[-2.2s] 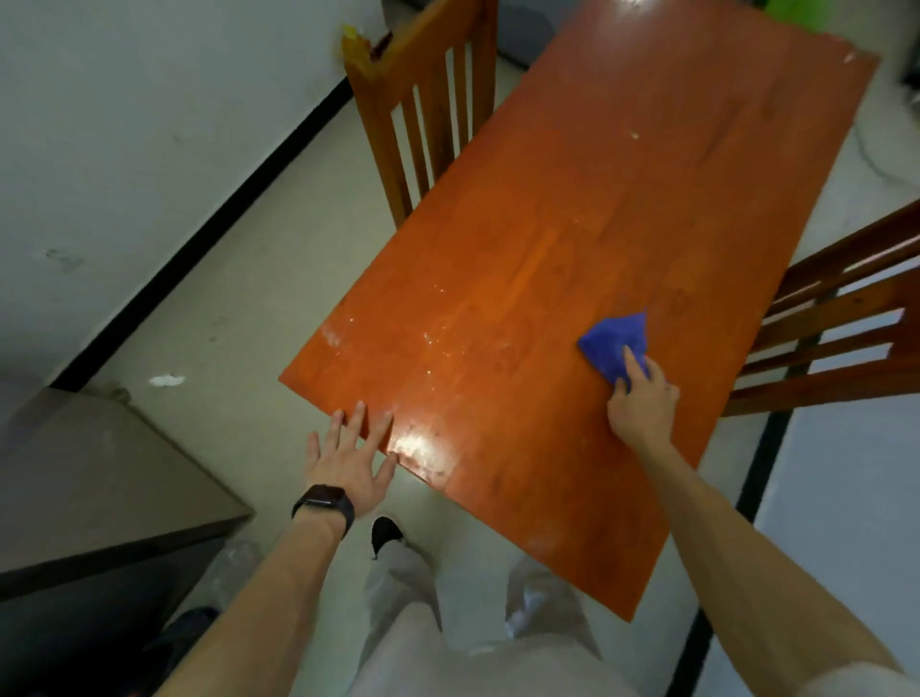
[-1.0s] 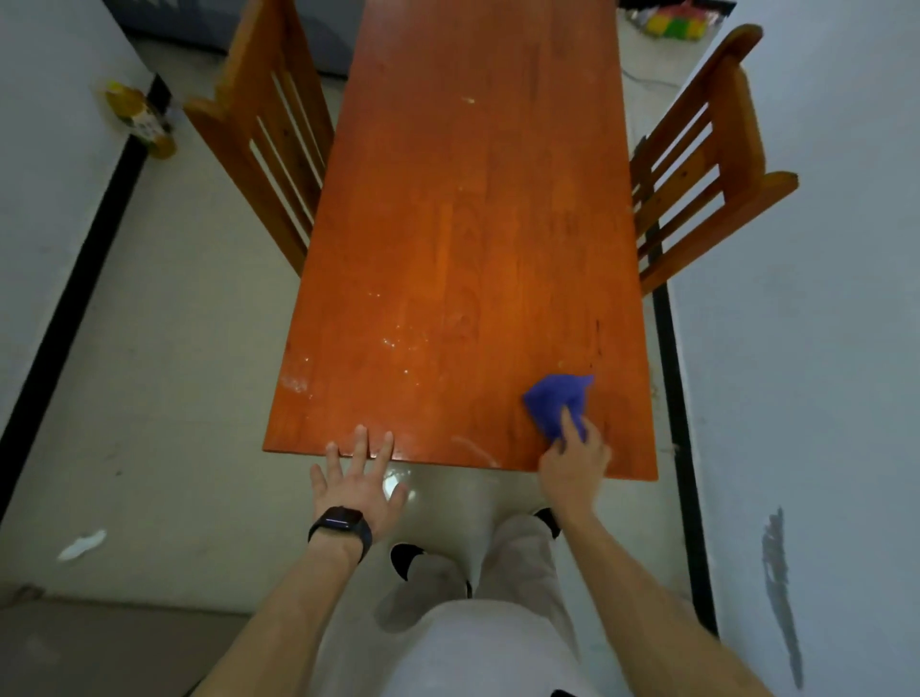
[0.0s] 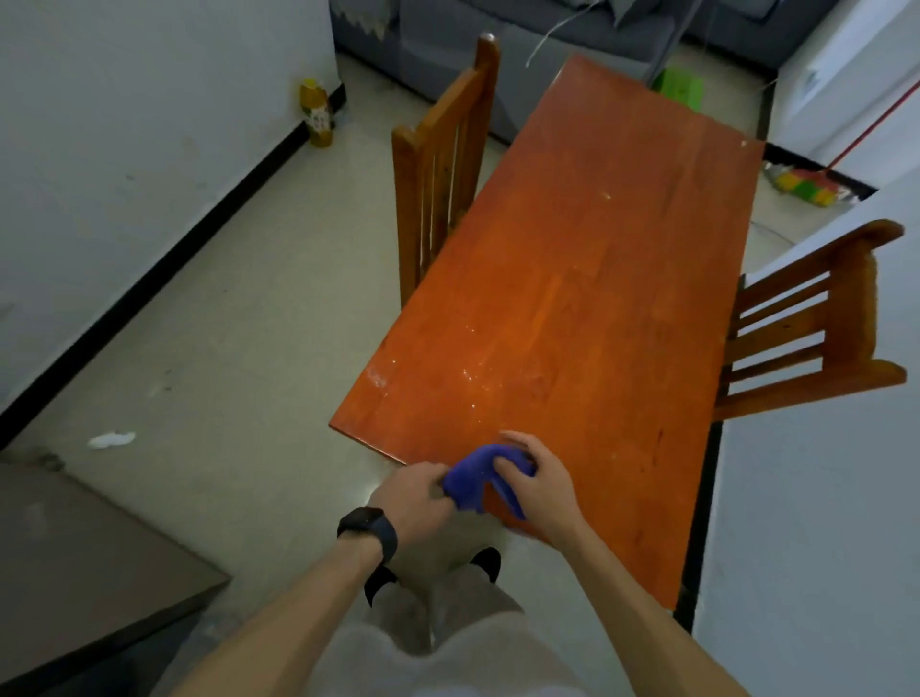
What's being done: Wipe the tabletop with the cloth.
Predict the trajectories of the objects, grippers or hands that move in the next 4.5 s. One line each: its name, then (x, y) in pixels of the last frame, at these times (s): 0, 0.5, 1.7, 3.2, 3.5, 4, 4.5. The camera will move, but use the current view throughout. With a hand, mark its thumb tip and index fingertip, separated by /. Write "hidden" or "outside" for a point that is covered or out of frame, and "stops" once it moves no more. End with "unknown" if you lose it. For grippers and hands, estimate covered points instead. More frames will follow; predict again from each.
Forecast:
blue cloth: (484, 474) (537, 365) (433, 387) (461, 351) (388, 466) (419, 450) (453, 392)
left hand: (460, 491)/(459, 491) (416, 429)/(408, 400) (367, 447)/(354, 400) (309, 472)/(329, 419) (315, 459)/(334, 418) (315, 474)/(339, 412) (325, 471)/(346, 412)
right hand: (501, 454)/(499, 434) (545, 377)/(555, 346) (451, 422)/(425, 380) (475, 376)/(467, 341) (399, 500)/(387, 457) (416, 490)/(411, 452) (462, 432)/(454, 388)

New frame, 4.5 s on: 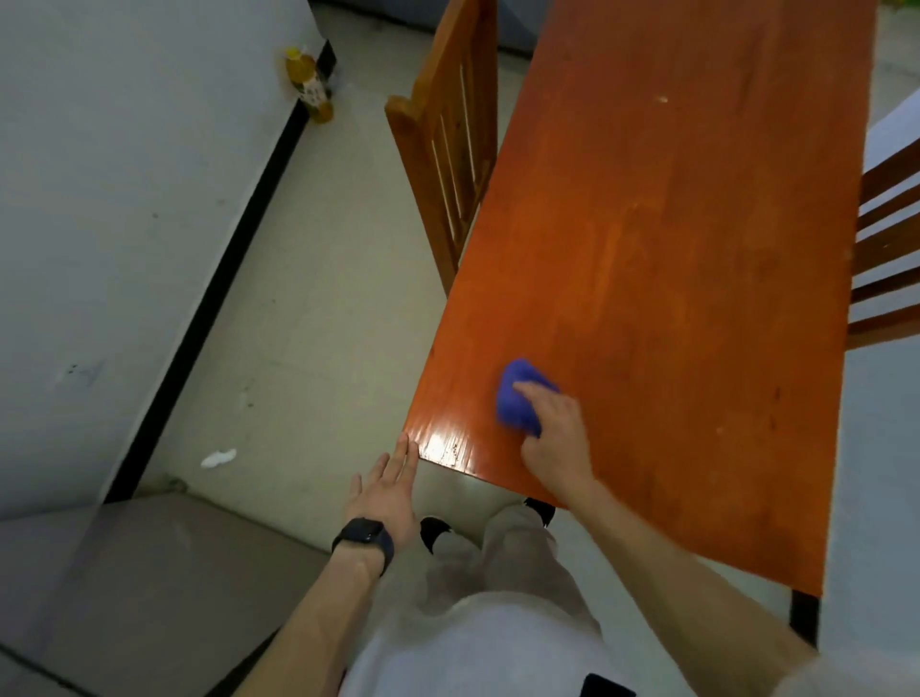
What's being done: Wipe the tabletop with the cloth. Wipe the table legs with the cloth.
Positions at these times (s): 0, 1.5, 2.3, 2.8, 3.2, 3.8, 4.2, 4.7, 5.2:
blue cloth: (520, 395) (691, 383) (419, 449) (393, 434) (480, 450) (582, 428) (729, 476) (697, 489) outside
left hand: (405, 506)/(411, 438) (474, 392)/(494, 363) (443, 393)/(481, 371) (407, 384)/(459, 382) (397, 392)/(450, 382) (483, 396)/(510, 369) (543, 424)/(551, 372) (568, 497)/(577, 443) (642, 654)/(636, 623)
right hand: (539, 439)/(520, 390) (684, 415)/(696, 382) (402, 483)/(420, 439) (370, 468)/(388, 427) (448, 482)/(486, 447) (548, 431)/(573, 405) (696, 494)/(691, 456) (689, 526)/(682, 485) outside

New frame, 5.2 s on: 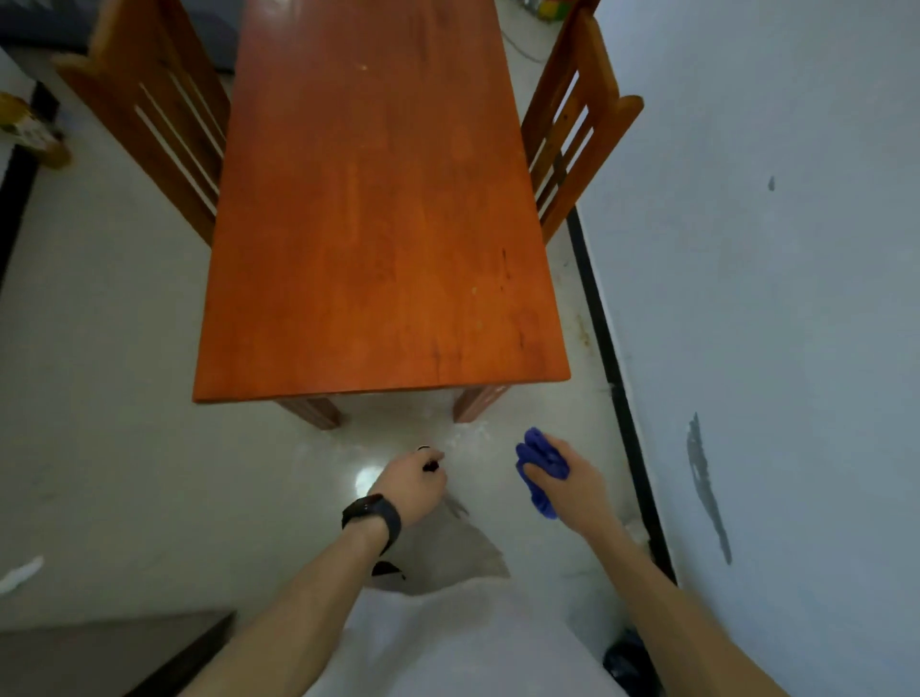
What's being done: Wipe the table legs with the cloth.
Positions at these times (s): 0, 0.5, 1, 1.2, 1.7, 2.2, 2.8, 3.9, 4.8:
blue cloth: (539, 466) (502, 549) (567, 548) (547, 549) (495, 531) (498, 444) (500, 433) (494, 402) (503, 415)
left hand: (445, 465)/(443, 452) (500, 536)/(491, 514) (533, 559)/(532, 543) (508, 534)/(509, 529) (475, 535)/(477, 513) (484, 443)/(478, 433) (476, 432)/(482, 425) (464, 396)/(485, 391) (490, 407)/(484, 384)
right hand: (533, 469)/(532, 461) (512, 534)/(503, 504) (598, 535)/(590, 538) (587, 545)/(570, 546) (512, 524)/(512, 498) (499, 440)/(502, 429) (496, 435)/(498, 418) (494, 410)/(486, 403) (503, 419)/(498, 407)

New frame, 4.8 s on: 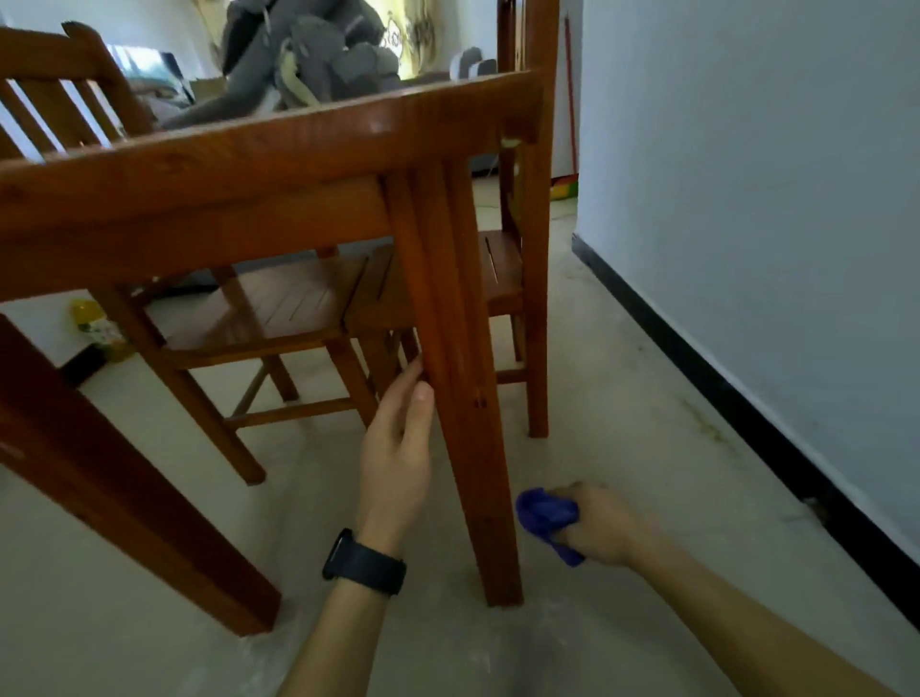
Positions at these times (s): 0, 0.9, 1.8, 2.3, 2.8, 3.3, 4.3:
blue cloth: (548, 519) (533, 273) (531, 471) (530, 322) (526, 421) (540, 407) (552, 565)
left hand: (425, 381)/(421, 350) (497, 277)/(409, 244) (505, 281)/(405, 272) (505, 301)/(413, 286) (506, 307)/(415, 289) (515, 304)/(417, 285) (515, 424)/(450, 418)
right hand: (547, 526)/(532, 500) (532, 312)/(524, 233) (545, 482)/(523, 445) (521, 360)/(513, 296) (505, 446)/(518, 399) (534, 410)/(539, 372) (551, 570)/(552, 543)

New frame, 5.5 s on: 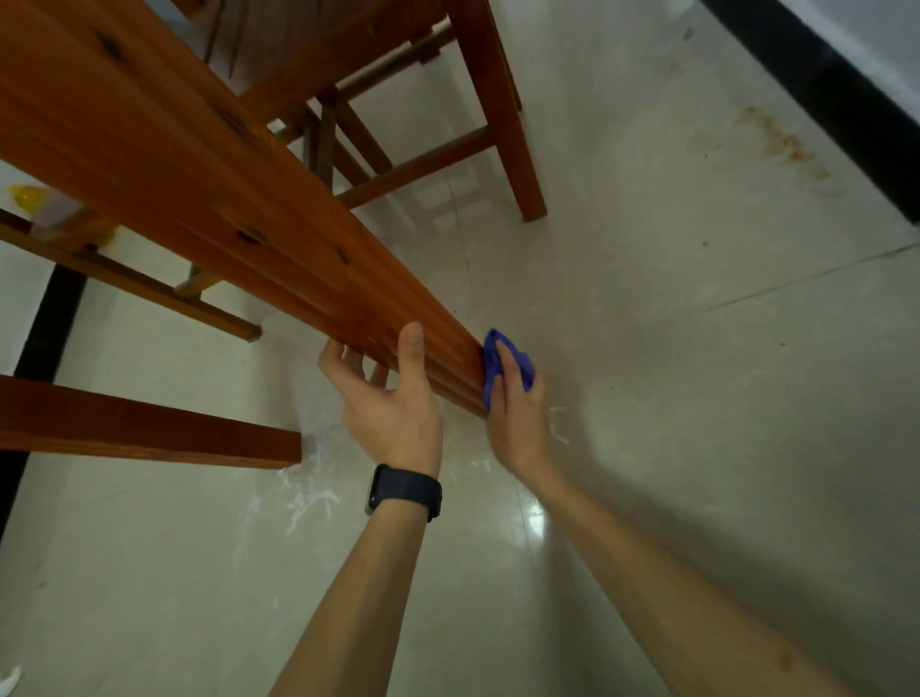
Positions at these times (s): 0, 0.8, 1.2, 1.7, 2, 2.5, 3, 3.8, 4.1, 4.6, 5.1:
blue cloth: (505, 365) (450, 411) (339, 321) (346, 325) (467, 401) (435, 285) (513, 360) (461, 411) (339, 412) outside (137, 247)
left hand: (415, 320)/(342, 321) (298, 334)/(343, 323) (226, 285)/(284, 286) (238, 296)/(296, 298) (250, 304)/(295, 302) (293, 314)/(292, 285) (320, 319)/(303, 285) (277, 342)/(321, 312) (330, 375)/(327, 352) outside (87, 221)/(65, 154)
right hand: (493, 379)/(496, 344) (440, 411)/(460, 392) (343, 346)/(306, 298) (368, 357)/(311, 289) (500, 423)/(452, 389) (439, 297)/(435, 252) (518, 358)/(528, 342) (457, 407)/(454, 394) (351, 438)/(340, 377) outside (53, 228)/outside

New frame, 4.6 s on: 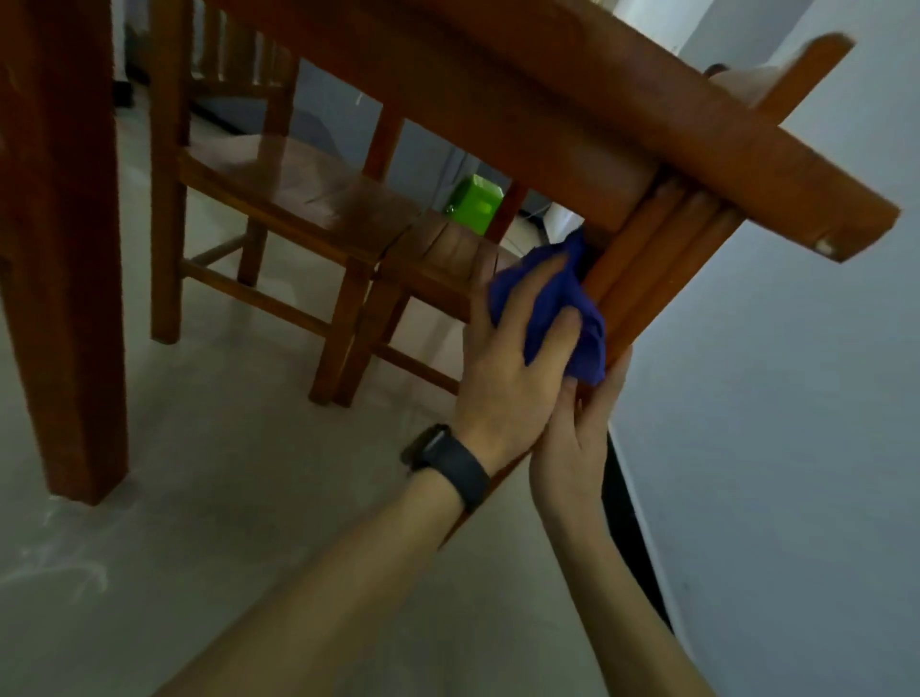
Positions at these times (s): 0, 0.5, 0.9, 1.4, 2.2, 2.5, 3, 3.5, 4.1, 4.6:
blue cloth: (549, 309) (478, 377) (402, 513) (397, 487) (348, 650) (286, 620) (144, 493) (26, 37) (50, 13) (140, 182)
left hand: (576, 310)/(561, 253) (485, 357)/(494, 325) (402, 493)/(418, 483) (405, 474)/(417, 470) (362, 605)/(355, 620) (311, 563)/(316, 593) outside/(22, 330) outside outside outside
right hand: (573, 361)/(629, 318) (533, 385)/(602, 341) (521, 411)/(595, 373) (453, 455)/(528, 431) (432, 523)/(459, 512) (303, 580)/(284, 588) (133, 486)/(140, 459) outside outside (121, 175)/(167, 153)

